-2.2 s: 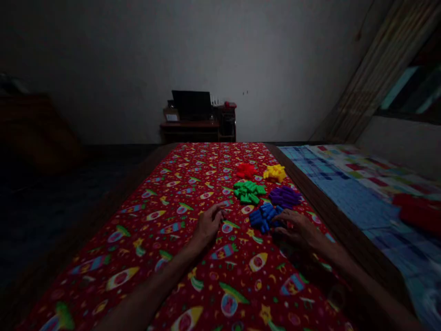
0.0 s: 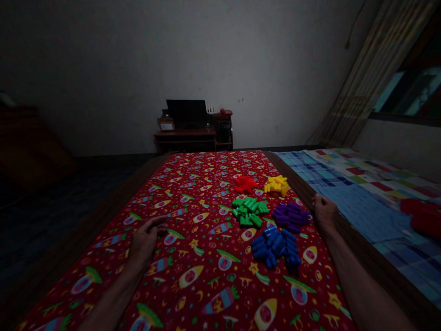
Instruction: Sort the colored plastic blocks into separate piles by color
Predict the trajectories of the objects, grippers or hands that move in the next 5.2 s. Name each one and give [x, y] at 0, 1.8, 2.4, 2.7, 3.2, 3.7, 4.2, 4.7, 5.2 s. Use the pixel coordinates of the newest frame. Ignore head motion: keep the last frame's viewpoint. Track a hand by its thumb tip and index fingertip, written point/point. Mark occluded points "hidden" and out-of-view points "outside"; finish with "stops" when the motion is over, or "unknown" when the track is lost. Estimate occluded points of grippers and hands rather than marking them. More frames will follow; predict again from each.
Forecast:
pile of mixed colored blocks: [269, 214] [267, 217] [254, 224] [252, 224] [219, 212] [215, 219] [209, 217] [192, 223] [198, 227]
left hand: [159, 228]/[165, 220] [162, 226]/[167, 222] [177, 229]/[185, 218] [296, 306]/[300, 282] [241, 236]/[244, 228] [219, 242]/[226, 224] [211, 225]/[216, 214] [176, 225]/[174, 208] [186, 254]/[178, 222]
right hand: [316, 193]/[311, 201] [271, 166]/[262, 173] [271, 179]/[262, 185] [279, 196]/[267, 197] [235, 176]/[220, 184] [220, 177]/[219, 185] [226, 185]/[219, 188] [211, 215]/[208, 204] [203, 192]/[202, 191]

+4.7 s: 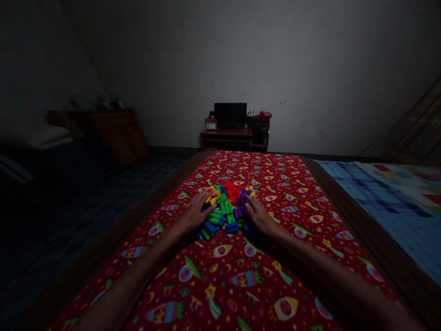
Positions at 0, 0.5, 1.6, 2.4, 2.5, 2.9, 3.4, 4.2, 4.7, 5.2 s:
pile of mixed colored blocks: [225, 210] [229, 214] [226, 223] [212, 205] [212, 204] [209, 205] [201, 203] [199, 203] [201, 204] [202, 206]
left hand: [214, 207]/[214, 193] [218, 232]/[216, 204] [220, 177]/[226, 177] [230, 225]/[238, 218] [230, 225]/[237, 220] [232, 233]/[240, 224] [261, 207]/[263, 201] [235, 178]/[235, 177] unknown
right hand: [243, 205]/[241, 196] [238, 184]/[237, 183] [231, 181]/[223, 182] unknown

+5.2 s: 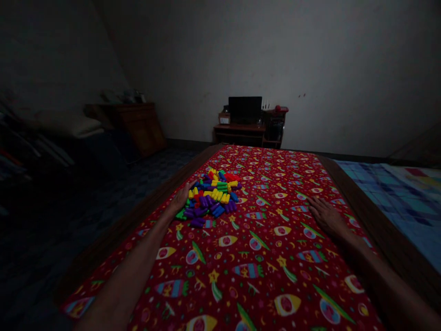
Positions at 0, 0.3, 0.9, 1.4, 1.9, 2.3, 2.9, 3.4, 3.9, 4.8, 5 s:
pile of mixed colored blocks: [211, 198] [209, 198] [209, 198] [213, 198] [231, 203] [246, 215] [247, 213] [258, 216] [253, 216] [269, 211] [271, 210]
left hand: [188, 181]/[196, 180] [186, 182]/[194, 181] [185, 182]/[193, 182] [193, 184]/[198, 180] [232, 190]/[241, 188] [234, 171]/[242, 171] [250, 171]/[251, 174] [248, 202]/[255, 191] [236, 257]/[242, 212] [242, 186]/[245, 183] [255, 196]/[260, 187]
right hand: [313, 210]/[307, 203] [329, 218]/[323, 209] [292, 217]/[288, 204] [316, 215]/[311, 206] [314, 213]/[312, 205] [313, 212]/[314, 204] [313, 211]/[313, 202] [313, 210]/[313, 202] [313, 210]/[314, 202] [312, 212]/[309, 202] [312, 212]/[310, 202]

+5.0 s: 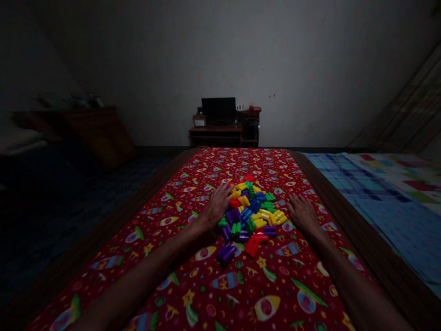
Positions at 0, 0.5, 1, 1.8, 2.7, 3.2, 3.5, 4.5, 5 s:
red plastic block: hidden hidden hidden [254, 190] [260, 188] [240, 209] [275, 180] [295, 181] [295, 181]
red plastic block: hidden hidden hidden hidden hidden [229, 213] [228, 208] [244, 188] [297, 185]
left hand: [231, 201]/[236, 190] [257, 231]/[268, 223] unknown
right hand: [289, 206]/[286, 197] [288, 206]/[287, 197] [288, 205]/[287, 197] [279, 205]/[274, 198] [261, 184]/[258, 181] [241, 206]/[236, 205] [276, 177]/[274, 178] [249, 189]/[245, 184] [301, 178]/[300, 175]

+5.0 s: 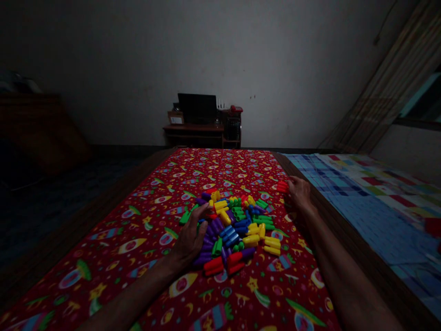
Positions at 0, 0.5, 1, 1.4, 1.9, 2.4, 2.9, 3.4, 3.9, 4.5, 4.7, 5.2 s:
red plastic block: [244, 199] [244, 200] [275, 190] hidden hidden hidden hidden hidden hidden hidden hidden hidden
red plastic block: [210, 191] [210, 191] [210, 191] [211, 191] [225, 189] [259, 184] [265, 187] [277, 189] [278, 185] [278, 190] stops
red plastic block: hidden hidden hidden [212, 216] [212, 216] [212, 216] [216, 213] [212, 213] [217, 206] [236, 194] [234, 194] [289, 182]
red plastic block: hidden hidden hidden hidden hidden hidden hidden hidden hidden [232, 205] [232, 205] [220, 202]
left hand: [204, 222]/[208, 204] [207, 224]/[217, 211] [208, 226]/[217, 214] [208, 188]/[210, 187] [220, 186]/[220, 191] [207, 209]/[209, 210] [211, 214]/[220, 205] [208, 203]/[214, 206] [217, 206]/[213, 208] [230, 202]/[231, 202] [231, 207]/[226, 211] [219, 201]/[216, 207]
right hand: [287, 182]/[285, 178] [242, 204]/[236, 197] [276, 182]/[275, 183] [262, 180]/[257, 179] [237, 196]/[232, 188] [255, 186]/[255, 180] [262, 187]/[264, 184] [275, 188]/[278, 185] [274, 183]/[274, 180] [236, 197]/[235, 203] [237, 194]/[239, 202] [291, 181]/[288, 188]

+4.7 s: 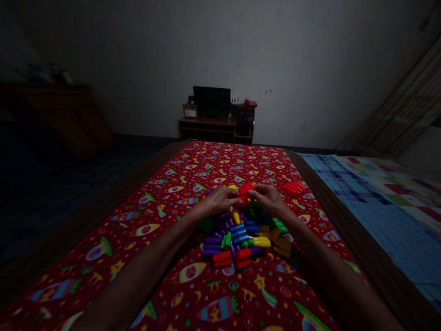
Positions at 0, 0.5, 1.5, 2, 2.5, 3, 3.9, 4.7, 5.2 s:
red plastic block: [246, 190] [303, 182] [304, 190] [304, 190] [304, 190] hidden hidden hidden hidden
red plastic block: [243, 200] [230, 197] [243, 194] [250, 194] [277, 191] [296, 189] hidden hidden hidden
red plastic block: hidden hidden hidden hidden [235, 194] [234, 192] [302, 190] [304, 192] [304, 192]
red plastic block: [243, 257] [243, 257] [243, 257] [243, 257] [243, 257] [243, 257] [243, 257] [237, 219] [238, 195]
left hand: [242, 202]/[237, 207] [230, 196]/[226, 201] [240, 197]/[241, 197] [235, 199]/[237, 200] [229, 196]/[227, 198] [229, 193]/[228, 195] [254, 236]/[255, 229] [238, 211]/[242, 210] [238, 186]/[241, 195]
right hand: [249, 191]/[250, 199] [306, 182]/[302, 188] [250, 194]/[246, 195] [253, 194]/[254, 201] [276, 180]/[274, 178] [302, 181]/[299, 182] [302, 181]/[300, 184] [258, 196]/[255, 196] [239, 204]/[239, 202]

